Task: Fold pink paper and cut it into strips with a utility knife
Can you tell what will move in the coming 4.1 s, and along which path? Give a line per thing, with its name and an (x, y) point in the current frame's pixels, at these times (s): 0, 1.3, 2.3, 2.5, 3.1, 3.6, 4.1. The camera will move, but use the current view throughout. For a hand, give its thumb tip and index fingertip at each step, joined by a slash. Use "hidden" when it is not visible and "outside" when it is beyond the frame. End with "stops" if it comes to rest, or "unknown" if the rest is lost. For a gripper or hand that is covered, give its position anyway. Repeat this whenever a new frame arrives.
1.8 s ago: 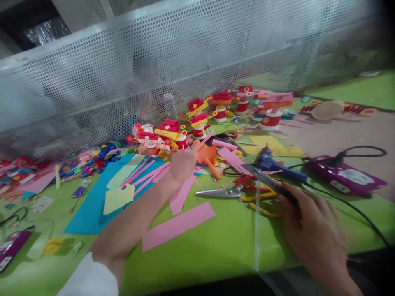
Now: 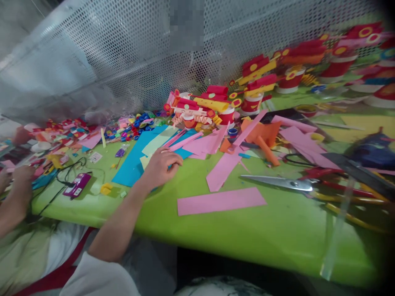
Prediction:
blue paper sheet: (137, 160) (137, 160) (137, 160) (137, 160) (132, 151) (136, 148) (136, 145)
left hand: (176, 162)/(182, 168) (179, 174)/(175, 154) (163, 189)/(164, 153) (155, 191)/(158, 155) (154, 179)/(157, 153) (157, 170)/(157, 152) (155, 167)/(158, 152)

